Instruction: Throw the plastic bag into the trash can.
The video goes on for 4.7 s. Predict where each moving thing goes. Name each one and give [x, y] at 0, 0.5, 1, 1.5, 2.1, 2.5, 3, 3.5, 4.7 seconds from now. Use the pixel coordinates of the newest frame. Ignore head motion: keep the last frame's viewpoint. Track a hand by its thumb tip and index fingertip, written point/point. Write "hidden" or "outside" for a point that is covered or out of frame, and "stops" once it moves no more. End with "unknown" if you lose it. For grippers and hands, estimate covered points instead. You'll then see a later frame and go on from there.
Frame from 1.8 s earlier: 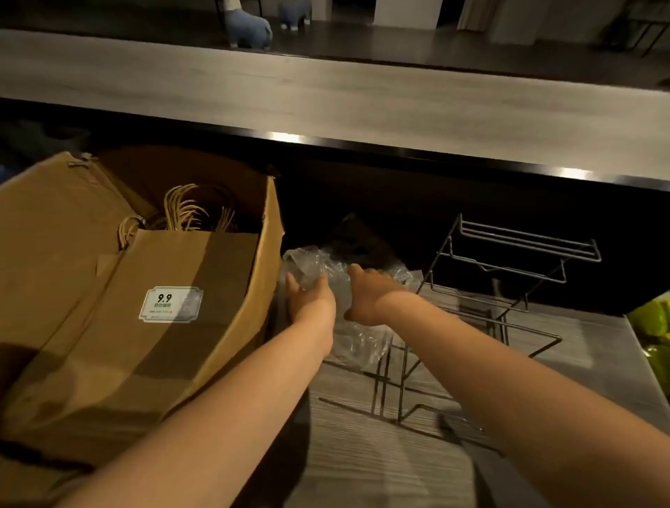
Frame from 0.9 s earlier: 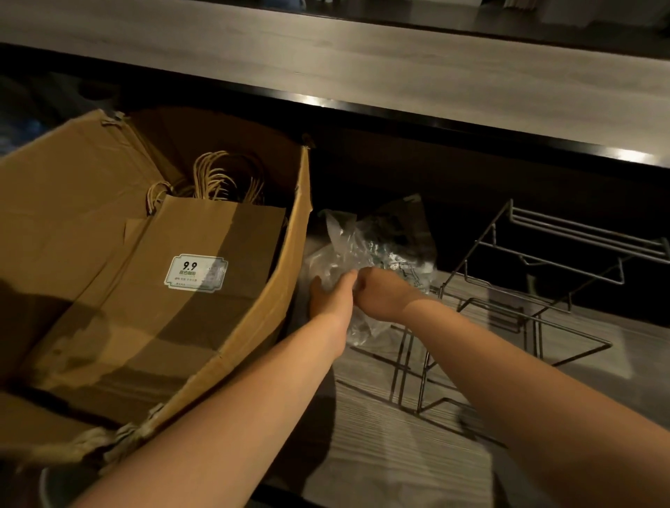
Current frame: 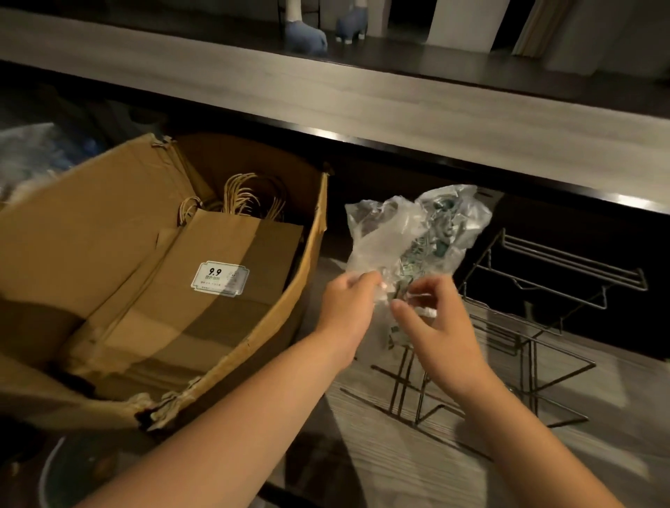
clear plastic bag with green print: [406, 251] [351, 227] [171, 202] outside outside outside outside outside outside
clear plastic bag with dark print: hidden hidden hidden outside outside outside outside outside [216, 484]
left hand: [380, 270]/[386, 274] [338, 205]/[363, 207] [157, 174]/[177, 158] outside outside outside outside outside outside
right hand: [389, 298]/[406, 286] [334, 228]/[381, 172] [152, 189]/[166, 137] outside outside outside outside outside [214, 501]/[229, 466]

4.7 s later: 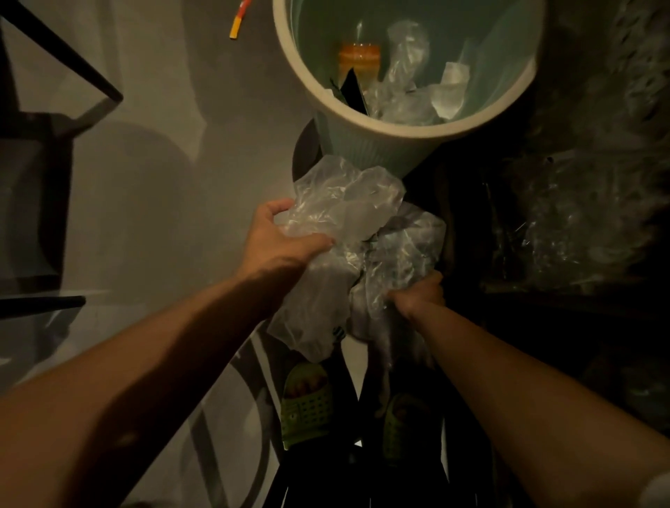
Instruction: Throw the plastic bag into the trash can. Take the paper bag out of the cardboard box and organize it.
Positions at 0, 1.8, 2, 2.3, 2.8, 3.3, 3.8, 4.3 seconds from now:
clear plastic bag with green print: [330, 251] [132, 73] [232, 71] [307, 113] [363, 36] [385, 103] [396, 17] hidden
clear plastic bag with dark print: [398, 272] outside outside [427, 12] outside [425, 42] outside hidden
right hand: [382, 288]/[426, 278] outside [364, 27]/[380, 10] [389, 46]/outside outside [361, 79]/[371, 79] outside unknown

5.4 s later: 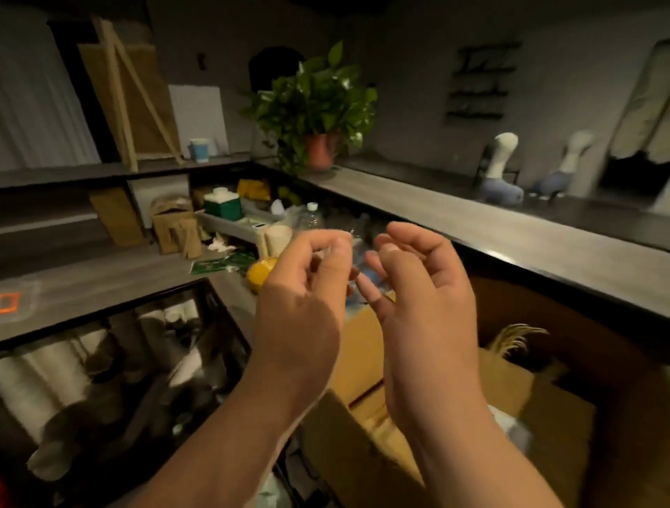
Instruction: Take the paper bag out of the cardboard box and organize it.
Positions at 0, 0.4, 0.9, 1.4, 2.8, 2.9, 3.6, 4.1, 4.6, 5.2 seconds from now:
brown paper bags with 9.9 label: [513, 424] [513, 424] [513, 424] [513, 424] [493, 447] [483, 442] [477, 442] [478, 447] [466, 415] [506, 342]
left hand: [339, 233]/[357, 237] outside/[666, 268] outside outside [457, 352]/[454, 350] [452, 351]/[447, 350] [455, 371]/[437, 354] [455, 376]/[449, 365] [441, 352]/[437, 338] [469, 341]/[461, 320]
right hand: [370, 245]/[372, 227] outside outside outside [523, 358]/[547, 359] [536, 385]/[564, 370] [563, 402]/[590, 374] [558, 417]/[585, 413] [538, 385]/[580, 367] [584, 323]/[597, 308]

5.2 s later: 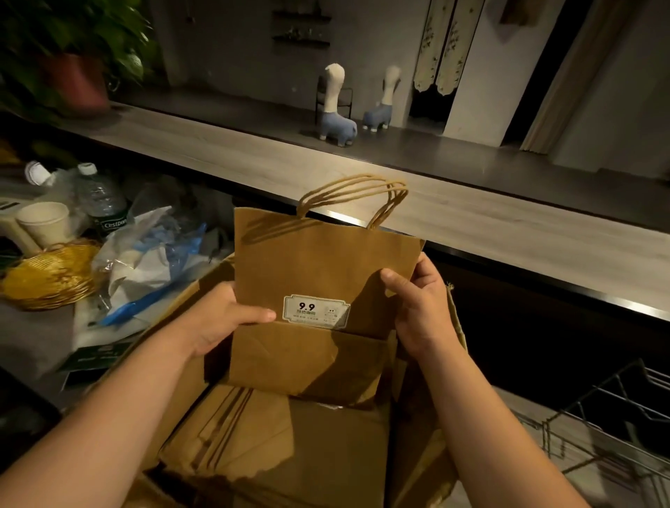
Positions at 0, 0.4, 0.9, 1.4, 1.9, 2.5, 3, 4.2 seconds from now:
brown paper bags with 9.9 label: [317, 309] [308, 298] [278, 266] [271, 265] [259, 250] [229, 231] [219, 232] [282, 253]
brown paper bags with 9.9 label: [314, 450] [314, 450] [314, 418] [307, 418] [300, 412] [334, 388] [347, 352] [341, 329]
left hand: [285, 316]/[281, 291] [278, 323]/[279, 302] [258, 269]/[247, 257] [254, 263]/[242, 248] [241, 253]/[226, 237] [216, 238]/[197, 225] [215, 238]/[195, 223] [287, 288]/[302, 288]
right hand: [377, 274]/[386, 255] [356, 309]/[350, 290] [381, 326]/[392, 322] [386, 341]/[393, 338] [375, 345]/[393, 332] [397, 314]/[397, 286] [423, 286]/[423, 266] [429, 280]/[435, 257]

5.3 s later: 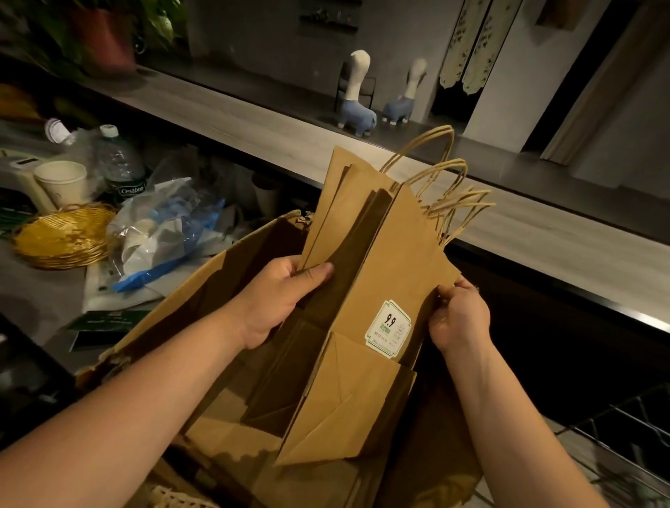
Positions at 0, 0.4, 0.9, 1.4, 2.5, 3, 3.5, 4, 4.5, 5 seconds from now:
brown paper bags with 9.9 label: [330, 246] [314, 244] [358, 264] [359, 252] [548, 291] [617, 406] [552, 451] [507, 456] [489, 459] [502, 464]
brown paper bags with 9.9 label: [372, 330] [358, 325] [362, 290] [357, 266] [544, 294] [616, 410] [552, 454] [505, 455] [488, 459] [500, 463]
left hand: [328, 264]/[343, 268] [338, 306]/[342, 285] [322, 303]/[305, 278] [311, 285]/[306, 264] [461, 252]/[464, 216] [560, 352]/[573, 318] [523, 419]/[518, 361] [460, 429]/[443, 380] [446, 424]/[431, 376] [482, 417]/[466, 384]
right hand: [437, 292]/[443, 273] [439, 270]/[452, 258] [423, 270]/[417, 264] [402, 281]/[410, 257] [577, 287]/[583, 274] [624, 411]/[628, 401] [547, 438]/[549, 436] [523, 443]/[524, 448] [514, 457]/[554, 448] [518, 437]/[551, 422]

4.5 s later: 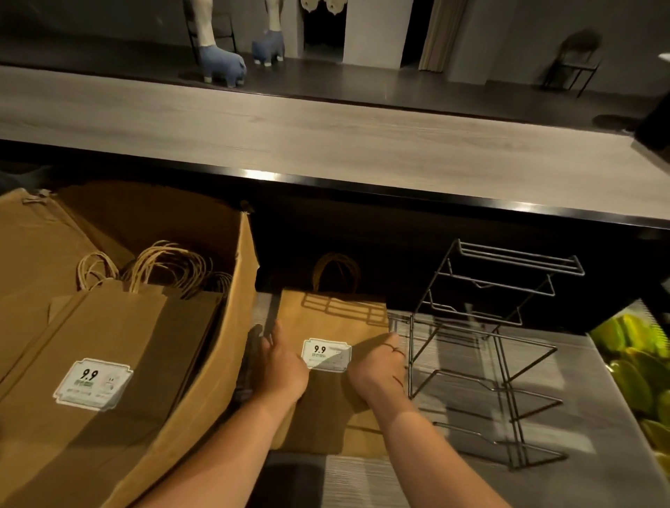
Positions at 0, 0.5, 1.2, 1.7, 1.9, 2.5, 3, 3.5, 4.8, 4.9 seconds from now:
brown paper bags with 9.9 label: [330, 372] [331, 373] [286, 351] stops
brown paper bags with 9.9 label: [330, 372] [331, 373] [285, 349] stops
brown paper bag with 9.9 label: [89, 403] [89, 403] [89, 403] [89, 403] [89, 403] [89, 407] [90, 411] [74, 411] [10, 312] [30, 316]
left hand: [293, 356]/[273, 316] [316, 337]/[301, 311] [190, 215]/[197, 207] [71, 257]/[74, 245] [54, 274]/[53, 261] [76, 339]/[59, 306] [78, 352]/[54, 324] [35, 339]/[42, 337] outside/[30, 272] [16, 320]/[45, 293]
right hand: [356, 359]/[394, 336] [349, 342]/[381, 316] [207, 201]/[215, 175] [92, 249]/[109, 229] [96, 271]/[133, 245] [167, 313]/[188, 272] [175, 318]/[193, 296] [174, 295]/[181, 283] [177, 211]/[178, 218] [179, 214]/[176, 223]

